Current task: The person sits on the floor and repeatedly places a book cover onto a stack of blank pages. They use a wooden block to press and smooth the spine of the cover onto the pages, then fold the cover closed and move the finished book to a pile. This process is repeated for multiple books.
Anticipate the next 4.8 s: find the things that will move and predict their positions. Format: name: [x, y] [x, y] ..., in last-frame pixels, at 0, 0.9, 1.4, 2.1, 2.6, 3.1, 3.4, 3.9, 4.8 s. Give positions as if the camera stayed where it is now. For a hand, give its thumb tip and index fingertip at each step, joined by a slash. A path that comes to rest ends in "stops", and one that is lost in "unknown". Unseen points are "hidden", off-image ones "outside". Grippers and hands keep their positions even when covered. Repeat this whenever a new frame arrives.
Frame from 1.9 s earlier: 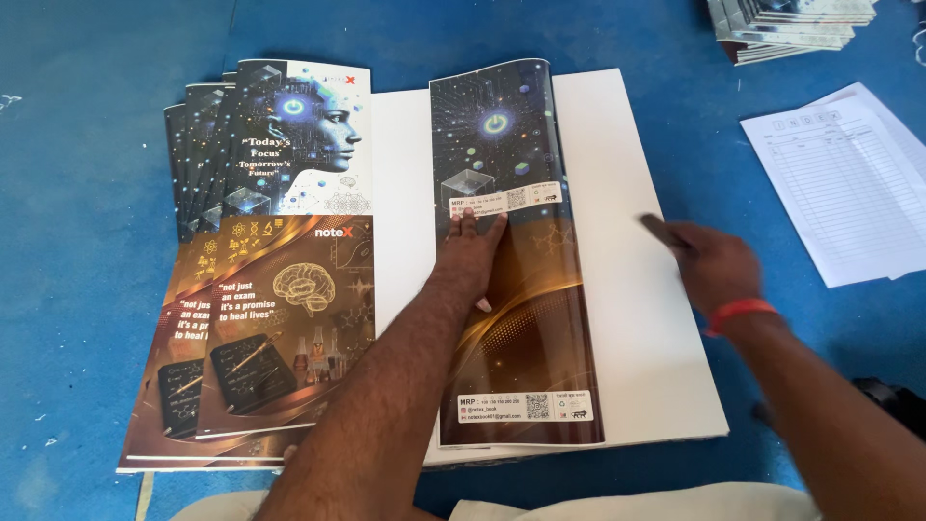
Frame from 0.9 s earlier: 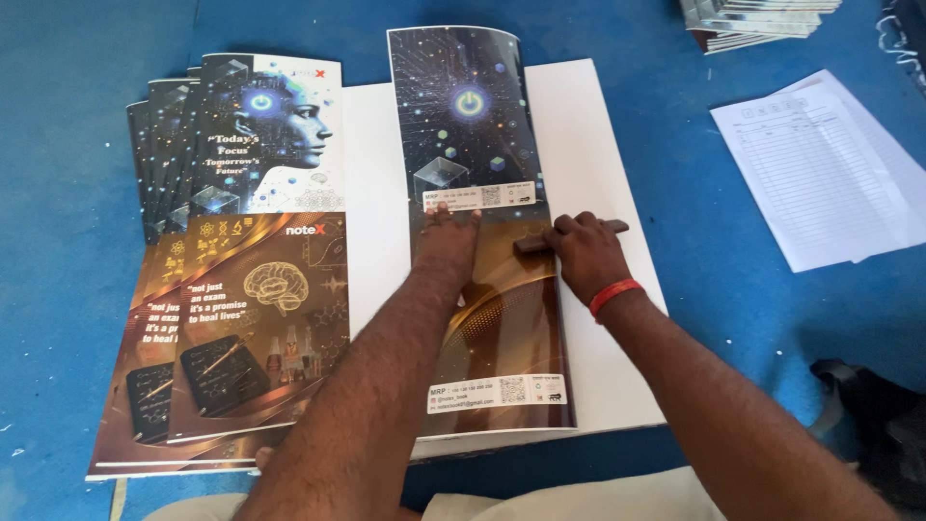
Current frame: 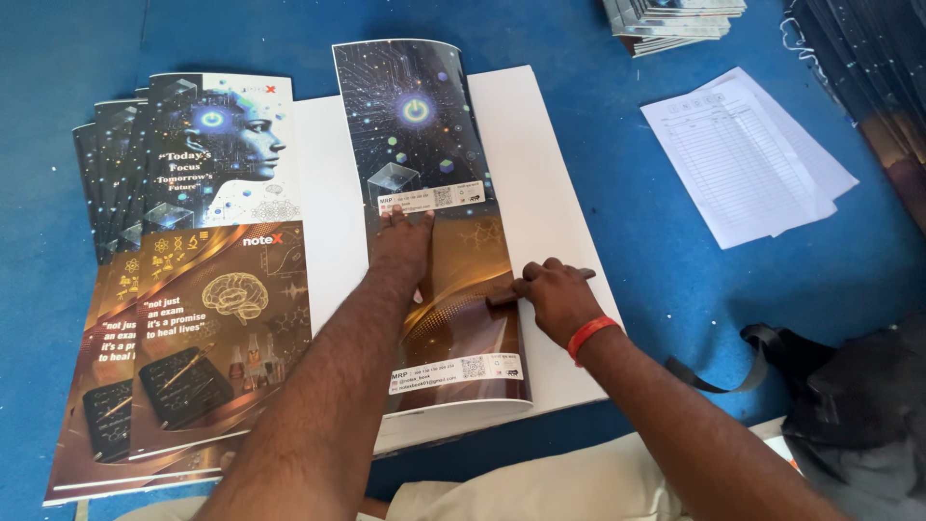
wooden block: [540, 287] [562, 349] [563, 387] [524, 325] [501, 267] [495, 224] [495, 205] [491, 168] [487, 123]
folded book with printed cover: [434, 232] [437, 236] [436, 237] [420, 259] [416, 258] stops
left hand: [417, 265]/[432, 208] [420, 249]/[431, 210] [421, 245]/[432, 211] [405, 347]/[416, 244] [410, 357]/[405, 244] stops
right hand: [542, 294]/[518, 289] [562, 352]/[528, 346] [564, 386]/[533, 381] [515, 336]/[490, 328] [482, 320]/[482, 276] [477, 286]/[482, 246] [482, 260]/[479, 225] [483, 220]/[474, 185] [480, 171]/[468, 139]

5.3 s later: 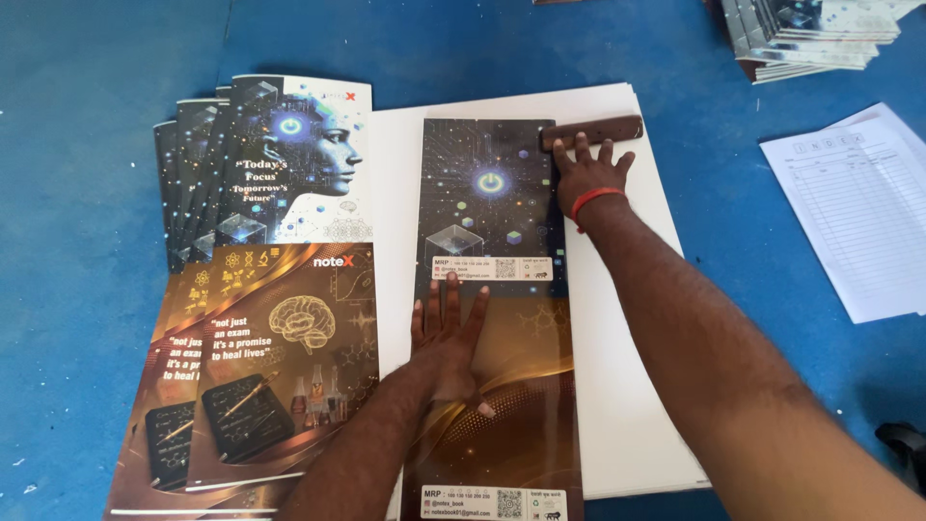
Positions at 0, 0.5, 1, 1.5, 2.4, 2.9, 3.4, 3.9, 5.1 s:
wooden block: [590, 133] [600, 112] [684, 133] [696, 161] [782, 321] [799, 361] stops
folded book with printed cover: [492, 300] [490, 297] [489, 294] [484, 299] [487, 291] [493, 312] [494, 334] [532, 308] [549, 284]
left hand: [484, 413]/[479, 286] [480, 411]/[477, 283] [478, 408]/[472, 281] [479, 409]/[474, 283] [480, 400]/[479, 287] [478, 461]/[473, 394] [579, 463]/[553, 411] [506, 388]/[539, 394] [458, 436]/[461, 443]
right hand: [567, 175]/[555, 139] [570, 147]/[564, 112] [656, 162]/[652, 132] [690, 209]/[682, 175] [747, 342]/[745, 303] [597, 427]/[610, 380] [572, 486]/[568, 416] [566, 476]/[568, 410] [601, 418]/[603, 402]

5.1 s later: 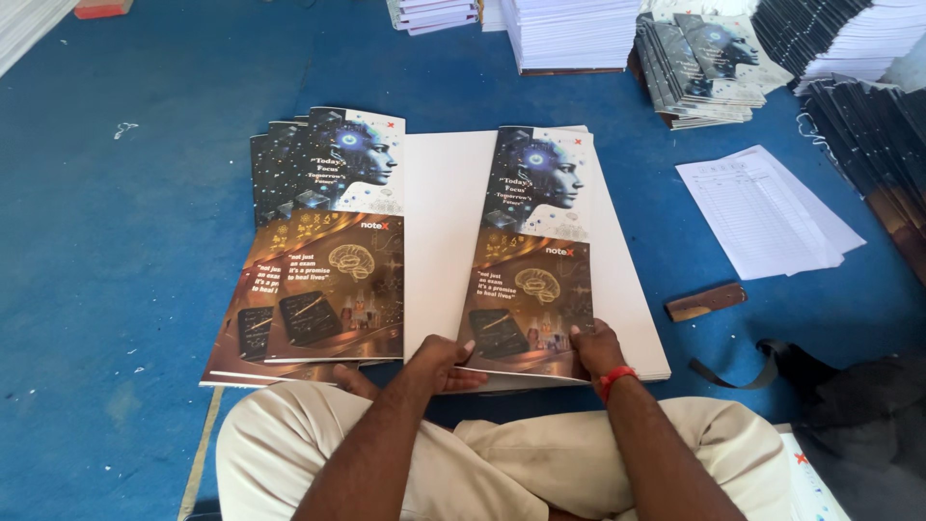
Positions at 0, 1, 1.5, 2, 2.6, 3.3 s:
folded book with printed cover: [532, 246] [427, 202] [322, 228] [293, 244] stops
left hand: [470, 343]/[471, 353] [449, 313]/[465, 332] [461, 316]/[465, 329] [480, 333]/[472, 328] [499, 345]/[483, 304] [501, 344]/[489, 305]
right hand: [571, 327]/[572, 321] [470, 254]/[470, 220] [368, 302]/[379, 274] [371, 310]/[370, 311] [566, 302]/[571, 280] [642, 290]/[662, 279]

